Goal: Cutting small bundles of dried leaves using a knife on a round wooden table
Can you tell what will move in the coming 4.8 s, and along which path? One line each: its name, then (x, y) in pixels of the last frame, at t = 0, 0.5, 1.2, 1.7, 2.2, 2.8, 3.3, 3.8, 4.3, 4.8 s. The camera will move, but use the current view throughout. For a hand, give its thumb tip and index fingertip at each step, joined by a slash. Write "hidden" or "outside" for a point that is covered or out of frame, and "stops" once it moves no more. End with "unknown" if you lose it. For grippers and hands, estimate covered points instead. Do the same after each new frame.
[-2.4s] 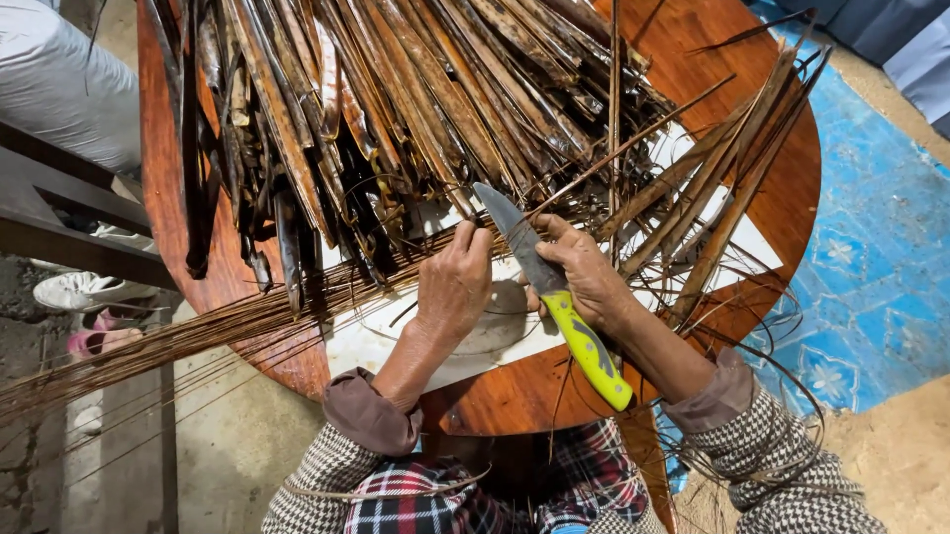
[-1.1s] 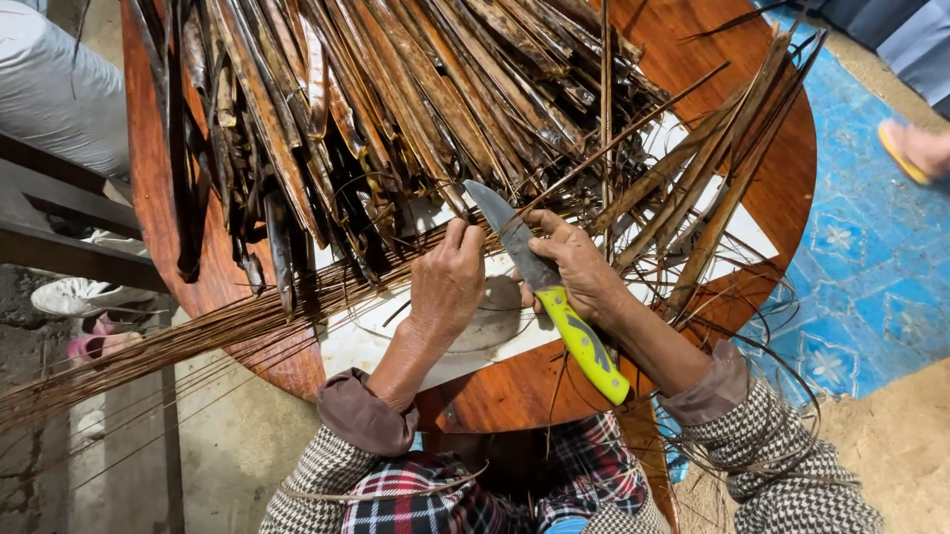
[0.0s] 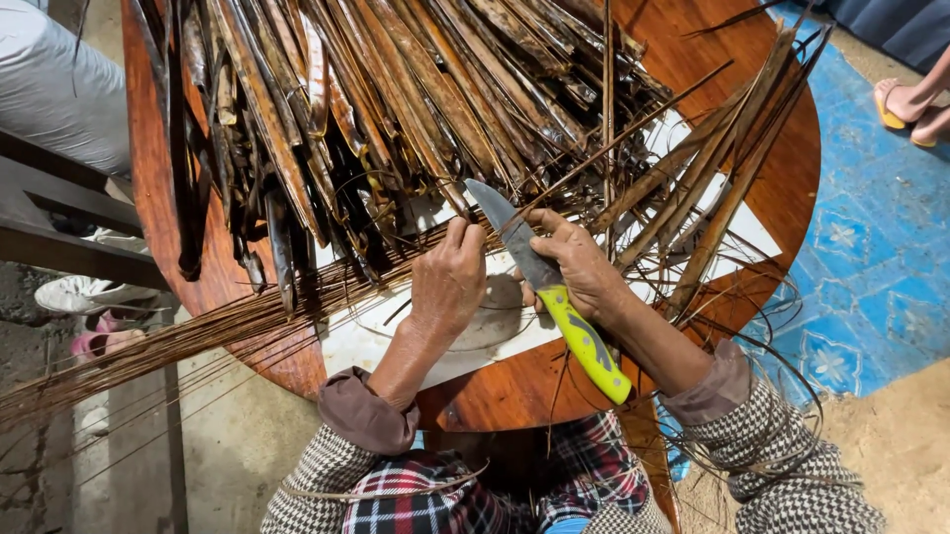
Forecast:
knife with lime-green handle: (549, 289) (550, 289) (549, 290) (549, 290) (571, 280) (600, 262) (564, 258) (569, 264) (564, 271) (564, 273)
thin dried leaf strip: (570, 177) (569, 176) (566, 178) (567, 179) (554, 180) (540, 203) (549, 167) (553, 170) (554, 175) (552, 181)
left hand: (474, 243)/(477, 250) (476, 241)/(477, 249) (475, 245)/(478, 250) (475, 244)/(476, 251) (474, 245)/(476, 250) (461, 268)/(461, 272) (480, 227)/(480, 231) (499, 226)/(495, 228) (493, 229)/(495, 236) (493, 234)/(495, 240)
right hand: (532, 242)/(521, 215) (529, 240)/(521, 213) (528, 241)/(521, 216) (530, 241)/(519, 214) (548, 233)/(544, 202) (585, 213)/(580, 186) (553, 203)/(545, 177) (548, 215)/(541, 186) (549, 222)/(539, 194) (546, 223)/(538, 198)

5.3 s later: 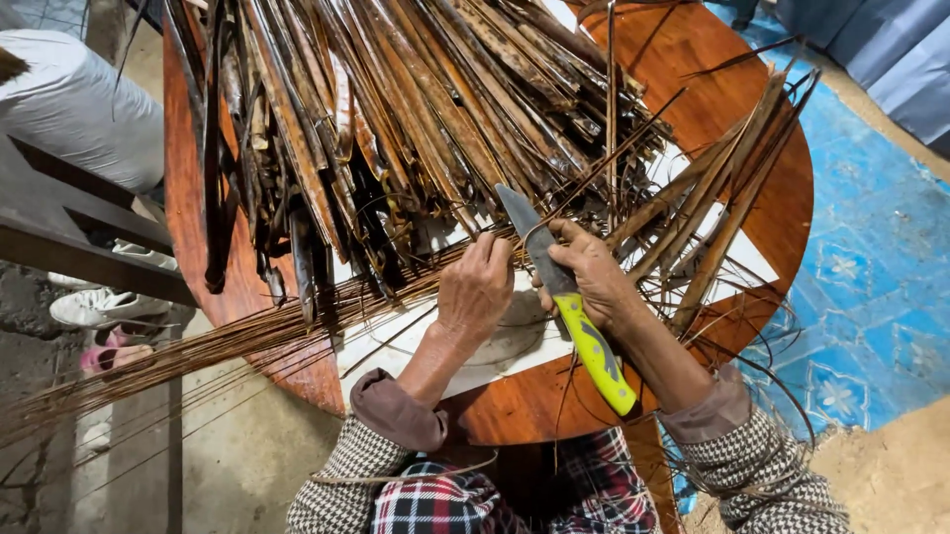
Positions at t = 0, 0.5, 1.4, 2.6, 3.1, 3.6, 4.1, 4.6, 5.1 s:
knife with lime-green handle: (566, 297) (566, 299) (593, 286) (593, 289) (583, 326) (588, 325) (588, 296) (546, 327) (548, 326)
thin dried leaf strip: (561, 208) (563, 210) (561, 215) (553, 222) (536, 247) (550, 238) (547, 236) (524, 250) (520, 254)
right hand: (551, 249)/(545, 227) (550, 254)/(545, 230) (574, 240)/(573, 215) (576, 242)/(572, 216) (556, 286)/(544, 255) (564, 281)/(552, 250) (576, 249)/(573, 229) (531, 279)/(530, 255) (533, 281)/(529, 255)

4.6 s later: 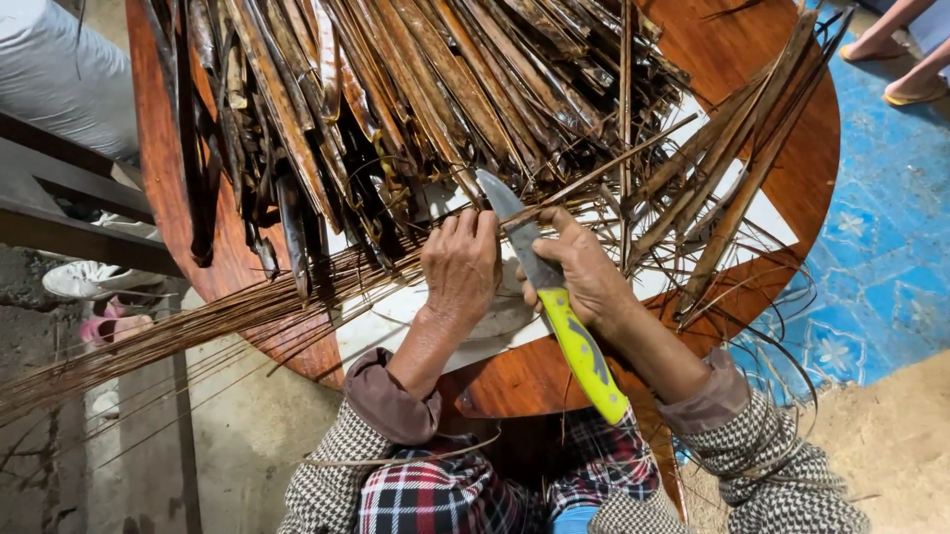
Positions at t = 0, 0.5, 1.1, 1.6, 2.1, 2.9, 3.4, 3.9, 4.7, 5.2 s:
knife with lime-green handle: (552, 294) (555, 293) (563, 290) (609, 260) (659, 241) (671, 245) (581, 294) (590, 285) (589, 298) (573, 301)
thin dried leaf strip: (528, 212) (525, 216) (516, 225) (525, 217) (532, 217) (523, 215) (506, 228) (518, 224) (512, 237) (504, 241)
left hand: (486, 232)/(488, 236) (491, 237)/(490, 235) (491, 241)/(493, 233) (504, 238)/(500, 239) (511, 244)/(505, 241) (502, 237)/(497, 234) (498, 233)/(498, 234) (520, 237)/(513, 242) stops
right hand: (536, 243)/(535, 218) (538, 246)/(535, 218) (540, 244)/(537, 215) (589, 216)/(585, 188) (644, 196)/(651, 171) (653, 194)/(652, 171) (556, 246)/(555, 220) (571, 237)/(565, 217) (569, 250)/(554, 221) (551, 261)/(544, 233)

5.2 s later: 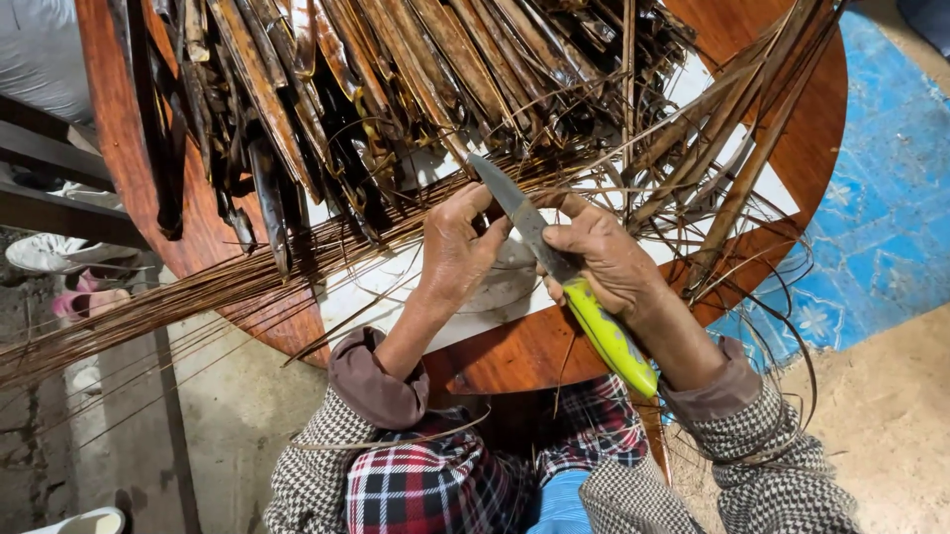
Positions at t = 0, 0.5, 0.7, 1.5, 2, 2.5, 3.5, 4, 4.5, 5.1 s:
knife with lime-green handle: (568, 277) (590, 263) (615, 241) (565, 283) (560, 276) (591, 260) (570, 288) (567, 284) (595, 261) (558, 292)
thin dried leaf strip: (496, 214) (504, 209) (505, 207) (496, 218) (496, 219) (505, 214) (502, 230) (495, 232) (506, 217) (491, 237)
right hand: (546, 235)/(538, 204) (565, 216)/(557, 191) (602, 190)/(595, 164) (542, 238)/(538, 212) (542, 233)/(538, 208) (574, 218)/(573, 198) (546, 244)/(536, 214) (546, 245)/(538, 216) (579, 217)/(569, 192) (534, 255)/(535, 220)

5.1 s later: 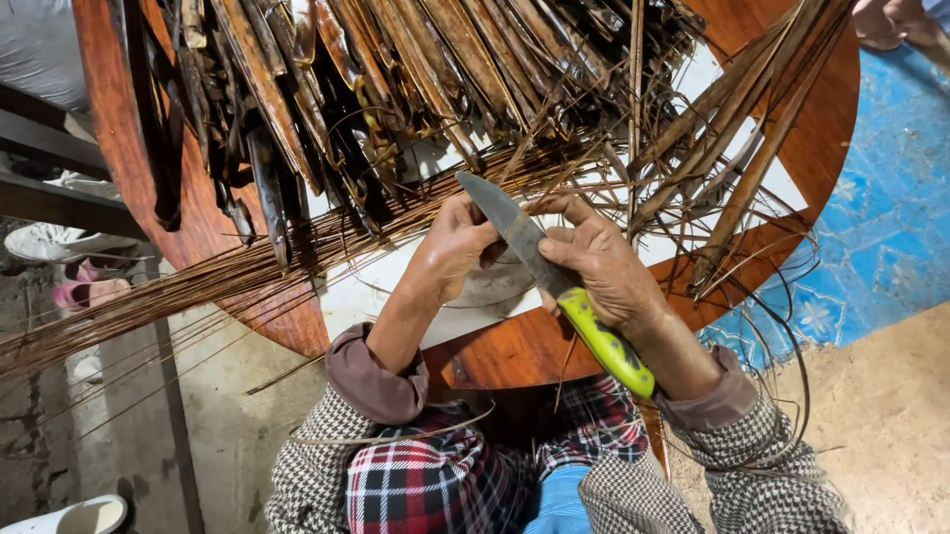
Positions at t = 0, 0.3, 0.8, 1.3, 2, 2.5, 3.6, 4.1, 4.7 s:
knife with lime-green handle: (563, 285) (560, 283) (560, 283) (560, 278) (580, 258) (564, 280) (561, 279) (567, 268) (595, 240)
thin dried leaf strip: (494, 228) (493, 228) (493, 229) (492, 227) (510, 211) (496, 227) (493, 229) (498, 221) (510, 215)
left hand: (533, 212)/(520, 222) (525, 214)/(509, 222) (530, 206)/(519, 215) (516, 225)/(510, 226) (521, 211)/(519, 223) (534, 215)/(527, 223) (527, 212)/(517, 211) (518, 225)/(510, 215) (526, 220)/(519, 221)
right hand: (538, 247)/(539, 211) (540, 250)/(539, 218) (545, 248)/(542, 221) (537, 239)/(532, 207) (561, 216)/(559, 188) (543, 240)/(542, 210) (538, 241)/(536, 212) (541, 229)/(544, 198) (580, 196)/(583, 173)

